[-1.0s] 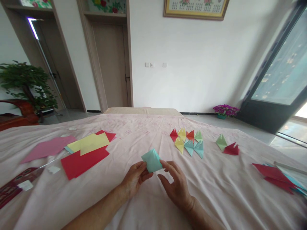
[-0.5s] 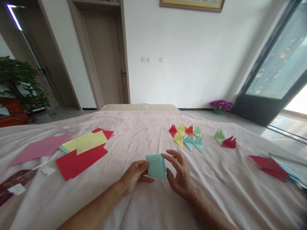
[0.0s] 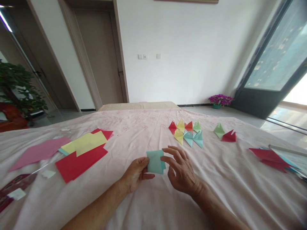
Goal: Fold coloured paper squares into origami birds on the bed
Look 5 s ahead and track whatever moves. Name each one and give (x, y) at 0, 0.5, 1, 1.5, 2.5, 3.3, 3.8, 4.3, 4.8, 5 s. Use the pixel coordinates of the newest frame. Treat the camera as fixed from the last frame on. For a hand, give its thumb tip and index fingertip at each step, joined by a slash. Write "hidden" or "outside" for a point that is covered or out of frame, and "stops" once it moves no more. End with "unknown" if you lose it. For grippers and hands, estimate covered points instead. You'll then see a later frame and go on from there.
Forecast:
light teal folded origami paper: (155, 162) (154, 159) (156, 160) (156, 158) (154, 155) (153, 157) (155, 161) (153, 158) (158, 159) (157, 159)
left hand: (150, 158)/(153, 162) (149, 159)/(151, 161) (151, 161)/(152, 162) (152, 161)/(152, 161) (154, 163)/(155, 159) (156, 165)/(157, 159) (158, 167)/(158, 163) (153, 161)/(155, 160) (154, 162)/(148, 153) (154, 163)/(147, 156)
right hand: (174, 170)/(162, 161) (161, 170)/(160, 165) (163, 167)/(161, 166) (161, 161)/(163, 160) (159, 165)/(158, 166) (160, 163)/(160, 161) (162, 162)/(163, 162) (165, 163)/(166, 154) (161, 166)/(162, 153) (161, 166)/(163, 152)

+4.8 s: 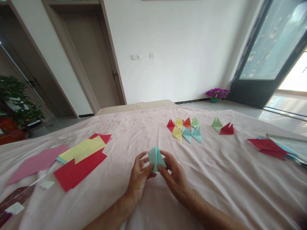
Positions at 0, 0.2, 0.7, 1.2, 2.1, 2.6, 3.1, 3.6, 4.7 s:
left hand: (153, 163)/(147, 154) (153, 163)/(146, 157) (157, 167)/(154, 163) (161, 172)/(154, 163) (157, 168)/(155, 167) (158, 168)/(154, 169) (155, 166)/(153, 167) (152, 164)/(150, 165) (153, 163)/(149, 168)
right hand: (160, 166)/(159, 152) (159, 165)/(161, 151) (160, 165)/(162, 152) (159, 166)/(161, 152) (155, 176)/(157, 156) (159, 175)/(161, 154) (161, 174)/(160, 164) (160, 174)/(160, 171) (161, 158)/(163, 158)

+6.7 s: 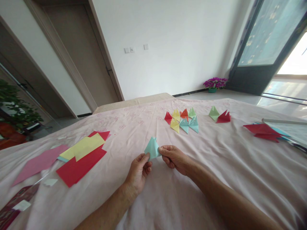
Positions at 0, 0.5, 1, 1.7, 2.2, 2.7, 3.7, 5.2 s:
left hand: (150, 154)/(147, 158) (151, 155)/(149, 158) (151, 154)/(150, 156) (150, 154)/(150, 157) (150, 154)/(147, 157) (150, 155)/(149, 158) (150, 154)/(146, 153) (145, 153)/(139, 146)
right hand: (159, 147)/(164, 157) (157, 149)/(163, 159) (155, 153)/(156, 144) (154, 156)/(152, 156) (155, 155)/(155, 157) (155, 154)/(156, 146) (157, 153)/(157, 155) (164, 159)/(158, 158)

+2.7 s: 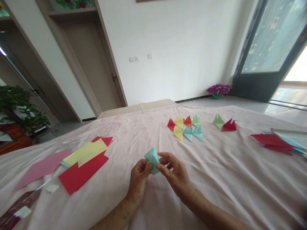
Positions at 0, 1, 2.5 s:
left hand: (152, 164)/(151, 167) (152, 163)/(148, 161) (148, 162)/(141, 154)
right hand: (157, 164)/(158, 155) (159, 162)/(160, 165) (166, 170)/(161, 168)

